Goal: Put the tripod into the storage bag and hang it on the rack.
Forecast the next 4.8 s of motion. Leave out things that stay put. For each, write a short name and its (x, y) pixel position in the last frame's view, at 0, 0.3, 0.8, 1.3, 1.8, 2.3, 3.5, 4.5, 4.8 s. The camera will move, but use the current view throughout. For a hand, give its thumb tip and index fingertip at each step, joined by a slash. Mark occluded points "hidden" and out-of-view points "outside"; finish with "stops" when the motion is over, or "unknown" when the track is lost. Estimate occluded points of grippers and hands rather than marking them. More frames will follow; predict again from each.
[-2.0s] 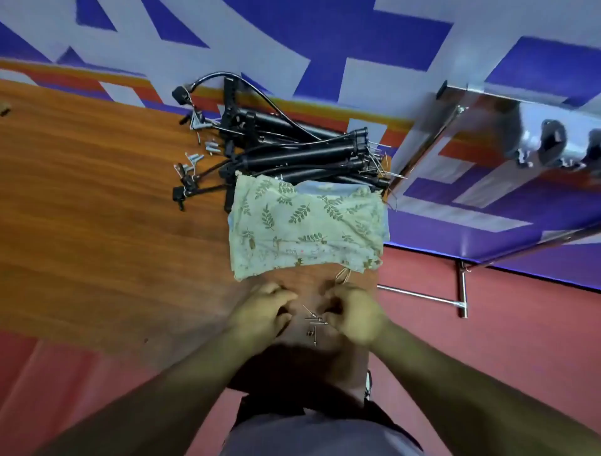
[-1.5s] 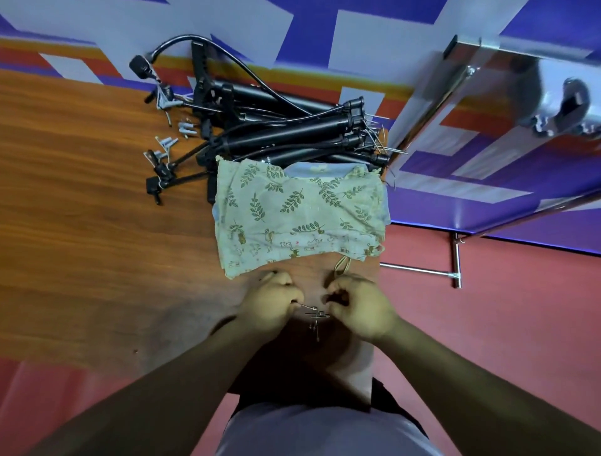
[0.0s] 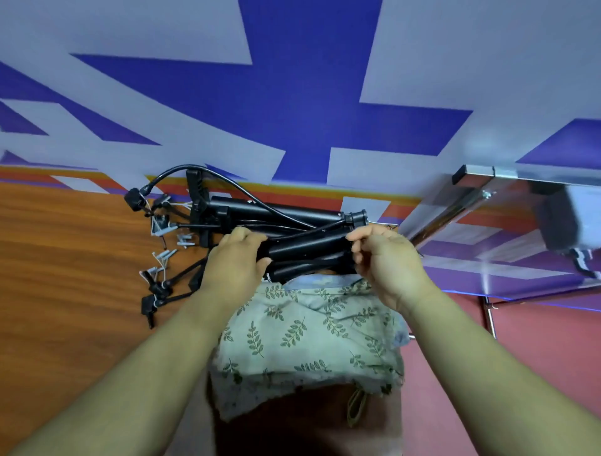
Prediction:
black hand pump (tripod): (299, 244) (291, 249) (282, 253) (267, 240) (394, 242) (534, 329) (499, 334) outside outside
green leaf-print drawstring bag: (305, 338) (305, 338) (305, 338) (305, 338) (305, 338) (294, 332) (406, 328) outside outside
left hand: (268, 256)/(262, 234) (257, 257)/(254, 238) (250, 265)/(247, 244) (230, 251)/(229, 228) (323, 290)/(310, 260) (392, 362)/(393, 327) (481, 358)/(482, 368) outside outside
right hand: (365, 250)/(348, 239) (313, 237)/(301, 217) (282, 255)/(277, 225) (265, 254)/(263, 216) (389, 265)/(394, 237) (546, 367)/(553, 331) (486, 383)/(499, 362) outside outside

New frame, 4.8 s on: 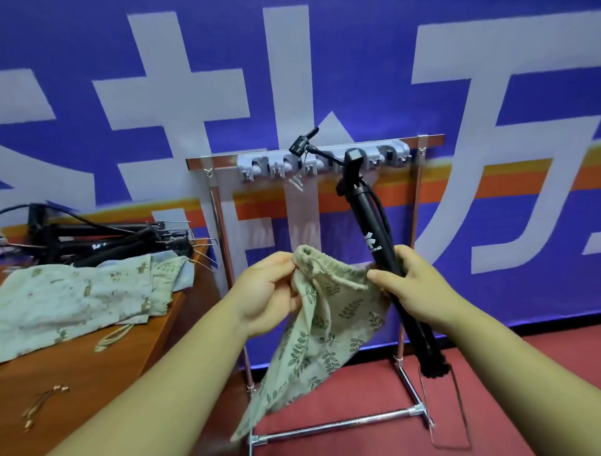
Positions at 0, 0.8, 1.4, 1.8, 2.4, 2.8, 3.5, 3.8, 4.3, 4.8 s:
black hand pump (tripod): (388, 263) (357, 268) (350, 264) (348, 260) (350, 264) (370, 287) (378, 313) (373, 310) (366, 311) (359, 313)
green leaf-print drawstring bag: (324, 329) (318, 349) (331, 344) (327, 344) (319, 343) (284, 377) (260, 337) (260, 338) (268, 347) (251, 359)
left hand: (291, 263)/(306, 261) (299, 275)/(310, 301) (336, 315)/(335, 306) (326, 312)/(320, 302) (310, 299)/(316, 298) (267, 321)/(283, 303) (250, 309)/(255, 281) (257, 319)/(261, 280) (259, 313)/(279, 279) (255, 315)/(274, 287)
right hand: (367, 271)/(375, 264) (339, 282)/(350, 274) (332, 275)/(343, 269) (329, 270)/(339, 266) (332, 273)/(342, 274) (362, 289)/(371, 302) (373, 313)/(378, 322) (366, 313)/(379, 319) (357, 322)/(368, 309) (350, 330)/(348, 308)

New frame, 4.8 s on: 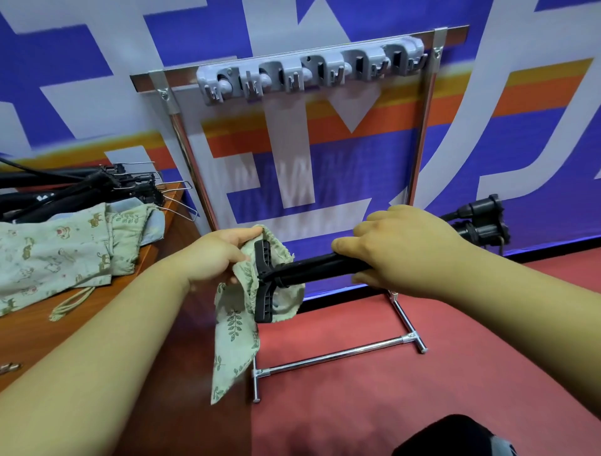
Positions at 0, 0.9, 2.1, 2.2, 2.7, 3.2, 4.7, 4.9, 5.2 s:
black hand pump (tripod): (362, 259) (338, 265) (317, 223) (310, 220) (332, 233) (355, 206) (327, 243) (316, 245) (309, 261)
green leaf-print drawstring bag: (242, 310) (275, 306) (260, 339) (272, 340) (299, 341) (320, 307) (325, 339) (346, 352) (323, 351)
left hand: (240, 266)/(261, 234) (292, 279)/(305, 246) (300, 265)/(301, 258) (299, 259)/(301, 251) (305, 262)/(308, 232) (302, 265)/(311, 233) (301, 246)/(310, 225) (314, 238)/(307, 248) (300, 222)/(305, 231)
right hand: (351, 279)/(348, 253) (337, 267)/(374, 261) (333, 211)/(332, 216) (339, 228)/(345, 235) (323, 210)/(345, 213) (343, 194)/(383, 206) (314, 258)/(355, 260) (309, 261)/(343, 259) (340, 264)/(335, 257)

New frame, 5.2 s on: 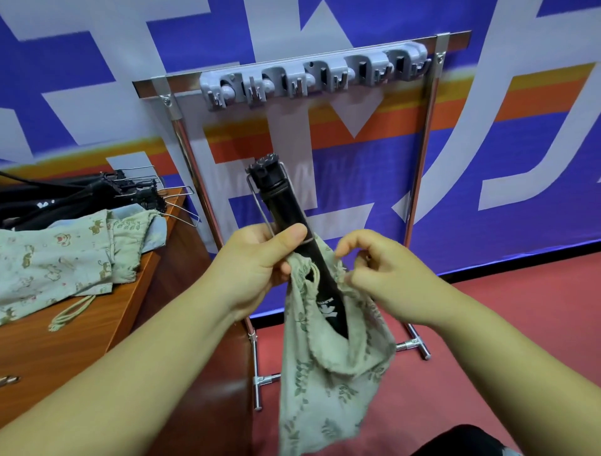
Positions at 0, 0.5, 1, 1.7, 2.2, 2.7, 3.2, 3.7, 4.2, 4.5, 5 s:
black hand pump (tripod): (315, 268) (316, 269) (318, 271) (316, 268) (323, 269) (320, 286) (305, 288) (309, 265) (301, 262) (302, 259) (298, 257)
green leaf-print drawstring bag: (331, 362) (339, 360) (344, 361) (342, 348) (342, 346) (331, 354) (328, 366) (338, 346) (337, 346) (338, 340) (348, 351)
left hand: (305, 229)/(310, 238) (289, 222)/(298, 233) (289, 222)/(302, 229) (294, 217)/(304, 228) (297, 232)/(312, 231) (306, 237)/(302, 253) (303, 235)/(292, 251) (304, 236)/(294, 241) (300, 231)/(295, 239) (299, 229)/(295, 237) (300, 237)/(300, 245)
right hand: (346, 272)/(341, 264) (345, 278)/(353, 285) (328, 310)/(361, 319) (365, 302)/(379, 278) (360, 276)/(366, 247) (373, 250)/(373, 238) (368, 254)/(368, 240) (322, 292)/(335, 278) (324, 283)/(324, 273) (316, 283)/(322, 270) (354, 255)/(355, 246)

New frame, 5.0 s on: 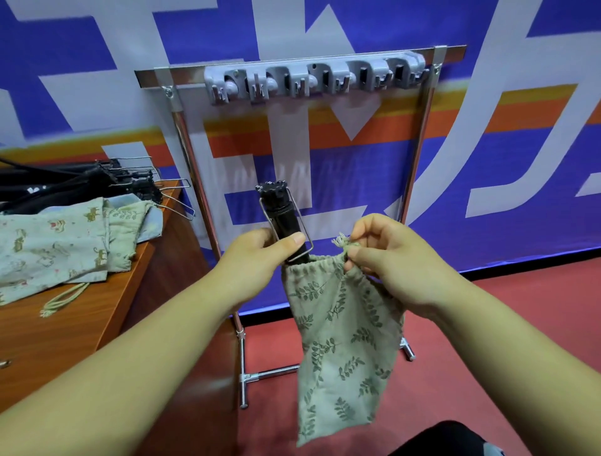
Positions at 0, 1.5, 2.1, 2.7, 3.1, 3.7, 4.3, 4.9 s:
black hand pump (tripod): (297, 252) (310, 278) (332, 289) (328, 290) (324, 297) (362, 284) (353, 286) (344, 273)
green leaf-print drawstring bag: (343, 343) (363, 361) (367, 343) (361, 359) (340, 375) (367, 360) (353, 363) (347, 342)
left hand: (300, 232)/(299, 240) (315, 237)/(303, 217) (338, 267)/(332, 236) (345, 261)/(346, 255) (346, 287)/(350, 270) (303, 314)/(314, 296) (282, 299)/(277, 298) (288, 254)/(287, 251)
right hand: (351, 252)/(353, 242) (355, 238)/(367, 225) (347, 231)/(353, 215) (327, 232)/(327, 213) (307, 257)/(313, 242) (348, 239)/(367, 246) (340, 237)/(361, 246) (332, 236)/(357, 248)

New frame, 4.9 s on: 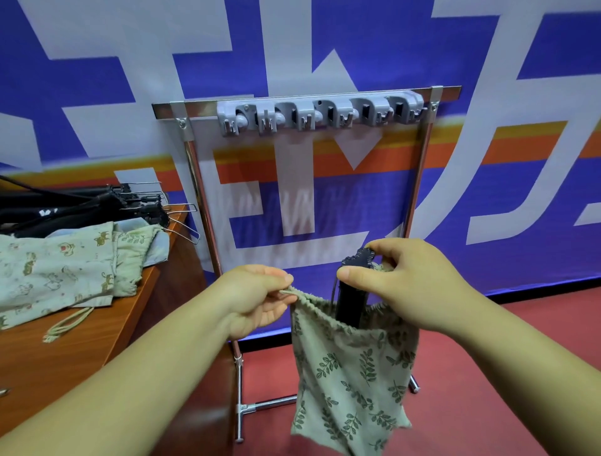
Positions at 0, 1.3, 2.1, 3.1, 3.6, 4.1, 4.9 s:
black hand pump (tripod): (350, 306) (299, 320) (296, 316) (300, 293) (268, 253) (224, 200) (222, 149)
green leaf-print drawstring bag: (352, 376) (340, 377) (324, 362) (337, 356) (306, 321) (244, 267) (237, 207)
left hand: (293, 282)/(292, 279) (311, 285)/(304, 262) (313, 285)/(293, 209) (319, 245)/(338, 191) (280, 190)/(314, 148) (230, 159)/(230, 141) (215, 116)/(210, 108)
right hand: (338, 268)/(363, 280) (346, 268)/(331, 257) (343, 261)/(322, 244) (320, 271)/(315, 233) (293, 228)/(301, 212) (233, 181)/(246, 172) (238, 122)/(232, 120)

